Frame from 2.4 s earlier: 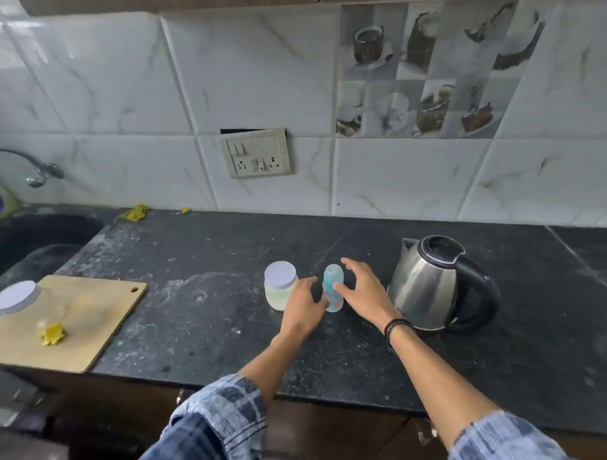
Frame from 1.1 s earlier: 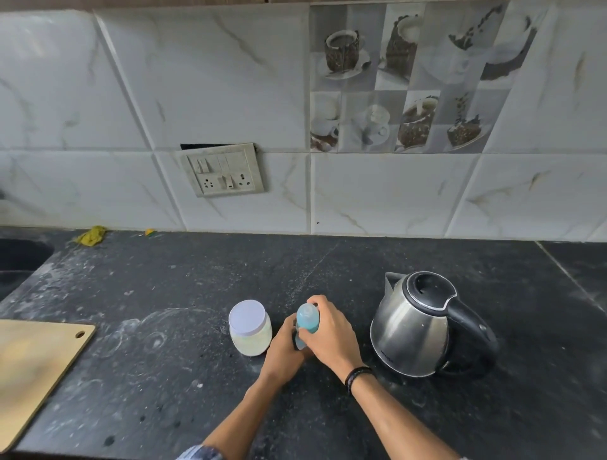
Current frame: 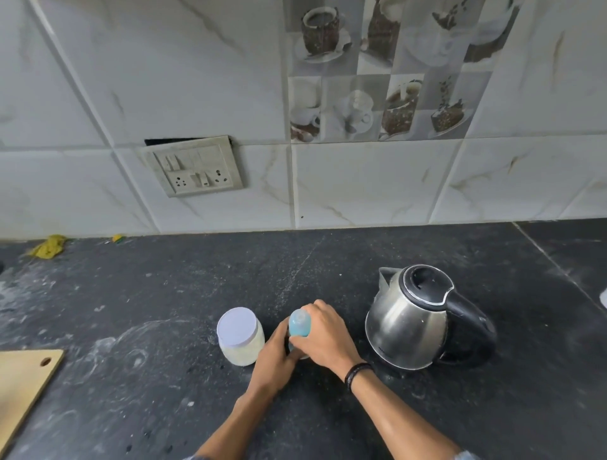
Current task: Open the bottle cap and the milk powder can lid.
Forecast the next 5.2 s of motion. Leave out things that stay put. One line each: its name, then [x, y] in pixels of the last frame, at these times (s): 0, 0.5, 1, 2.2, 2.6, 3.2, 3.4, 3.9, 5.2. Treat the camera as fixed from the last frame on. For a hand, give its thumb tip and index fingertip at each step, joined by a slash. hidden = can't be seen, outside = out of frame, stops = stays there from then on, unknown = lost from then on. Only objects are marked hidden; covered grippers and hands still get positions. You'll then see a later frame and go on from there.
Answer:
clear baby bottle: [297, 349] [299, 353] [297, 354] [295, 352] [295, 356] [290, 361] [291, 362] [292, 363] [296, 366]
left hand: [305, 348]/[300, 319] [304, 349]/[297, 320] [303, 350]/[296, 320] [307, 347]/[296, 320] [308, 354]/[294, 325] [313, 352]/[296, 330] stops
right hand: [292, 335]/[300, 315] [289, 341]/[297, 308] [291, 339]/[294, 313] [293, 339]/[291, 313] [301, 347]/[287, 313] [294, 346]/[295, 306] [294, 340]/[297, 308] [299, 341]/[292, 310] [297, 345]/[291, 306]

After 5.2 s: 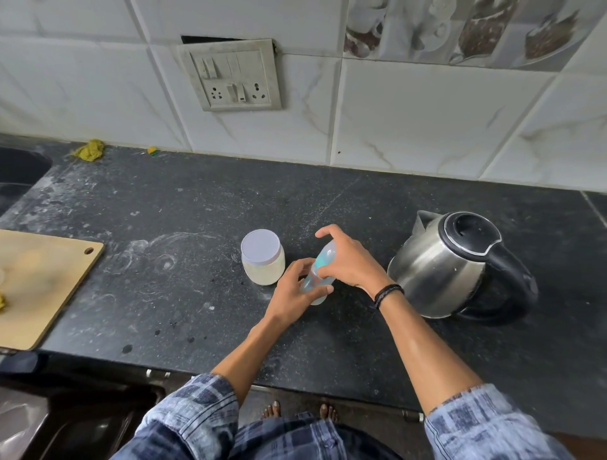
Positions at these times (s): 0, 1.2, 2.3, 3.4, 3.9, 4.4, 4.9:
clear baby bottle: [317, 286] [314, 274] [303, 276] stops
teal bottle cap: [325, 258] [339, 254] stops
left hand: [332, 285]/[319, 262] [324, 283]/[313, 259] [313, 304]/[294, 270] [287, 271]/[252, 242] [276, 279]/[246, 249] [281, 280]/[256, 244] [280, 274]/[259, 245]
right hand: [319, 272]/[318, 235] [334, 270]/[338, 246] [339, 273]/[352, 242] [255, 253]/[263, 229] [251, 264]/[258, 233] [257, 265]/[258, 232] [250, 248]/[259, 231]

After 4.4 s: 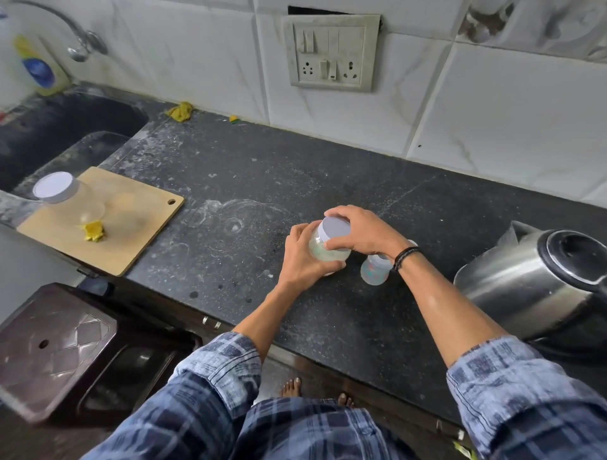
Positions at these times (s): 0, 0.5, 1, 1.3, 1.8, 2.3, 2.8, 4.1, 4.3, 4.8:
milk powder jar: [327, 248] [322, 249] [317, 249] [319, 246] [324, 235] [324, 235] [327, 233] [330, 244] stops
round lavender jar lid: [336, 229] [329, 223] [325, 227] [327, 218] [333, 205] [332, 206] [335, 206] [337, 222] [338, 222] [358, 226]
left hand: [344, 263]/[324, 224] [344, 257]/[327, 225] [335, 262]/[326, 234] [347, 253]/[326, 223] [346, 244]/[328, 208] [346, 247]/[329, 211] [352, 247]/[320, 198] [349, 261]/[330, 215] [352, 262]/[335, 221] [350, 264]/[333, 226]
right hand: [325, 244]/[328, 212] [319, 226]/[329, 211] [314, 232]/[320, 215] [313, 214]/[330, 210] [318, 202]/[329, 201] [309, 209]/[334, 192] [314, 207]/[331, 190] [323, 233]/[332, 205] [330, 237]/[325, 208] [339, 241]/[362, 208]

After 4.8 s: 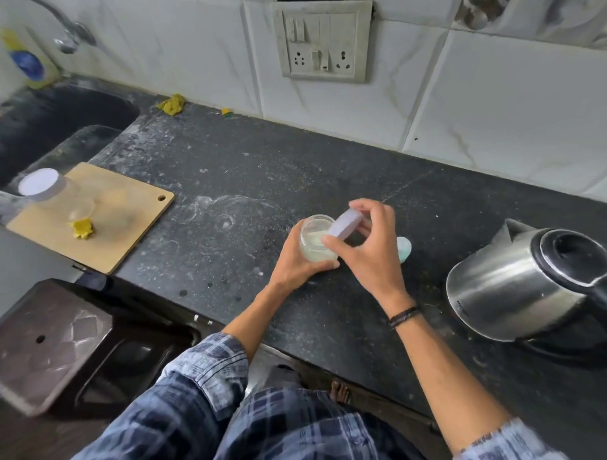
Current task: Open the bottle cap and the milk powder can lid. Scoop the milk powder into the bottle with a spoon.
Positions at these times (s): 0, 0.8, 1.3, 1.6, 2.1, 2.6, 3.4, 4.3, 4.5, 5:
round lavender jar lid: [346, 225] [336, 298] stops
small mint-green scoop: hidden [323, 245] [323, 245] [337, 241] hidden hidden hidden [332, 235] [333, 241] [333, 240]
left hand: [340, 262]/[323, 223] [325, 271]/[315, 226] [327, 269]/[315, 223] [330, 267]/[317, 217] [328, 270]/[317, 219] [328, 270]/[320, 220] [331, 269]/[320, 220] [332, 266]/[316, 217] stops
right hand: [326, 240]/[349, 206] [322, 316]/[346, 304] [331, 314]/[347, 301] [349, 245]/[344, 238] [341, 238]/[340, 249] [348, 251]/[343, 251] [344, 243]/[339, 249] [343, 230]/[337, 234] [340, 232]/[334, 236] [336, 234]/[337, 230]

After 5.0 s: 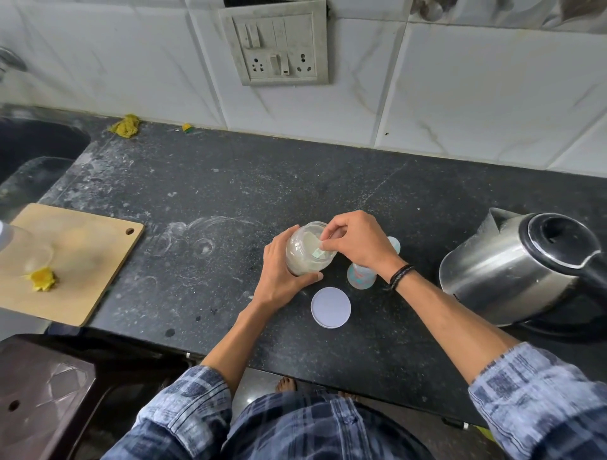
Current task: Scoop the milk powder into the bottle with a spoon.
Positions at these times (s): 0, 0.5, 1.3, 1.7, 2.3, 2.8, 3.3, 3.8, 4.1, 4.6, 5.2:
small mint-green scoop: [321, 249] [323, 242] [326, 239] [325, 240] [335, 232] [336, 236] [342, 232] [373, 240] [381, 250] [391, 254] [390, 255]
left hand: [322, 276]/[297, 228] [320, 274]/[293, 229] [319, 274]/[293, 229] [317, 274]/[291, 227] [325, 270]/[297, 223] [327, 272]/[299, 225] [329, 273]/[301, 227] [327, 273]/[302, 232] [292, 277]/[274, 242] [368, 284]/[356, 253] [379, 281]/[362, 249]
right hand: [324, 246]/[325, 242] [336, 235]/[339, 232] [342, 234]/[344, 232] [341, 234]/[344, 232] [355, 227]/[359, 224] [355, 229]/[359, 225] [364, 230]/[368, 229] [396, 246]/[399, 243] [408, 256]/[407, 253] [419, 260]/[421, 257] [418, 260]/[423, 256]

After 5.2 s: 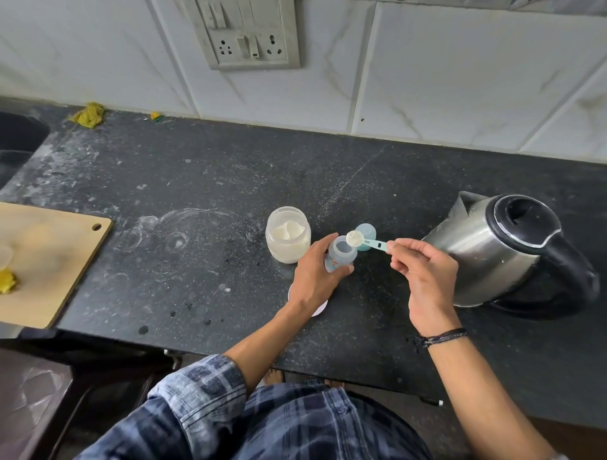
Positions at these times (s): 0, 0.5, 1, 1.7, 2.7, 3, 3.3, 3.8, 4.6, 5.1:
right hand: [391, 246]/[396, 242] [389, 239]/[394, 237] [384, 237]/[386, 235] [376, 250]/[377, 246] [379, 253]/[378, 250] [379, 253]/[378, 249] [383, 254]/[382, 250] [386, 254]/[386, 249] [392, 248]/[393, 247] [388, 241]/[394, 237]

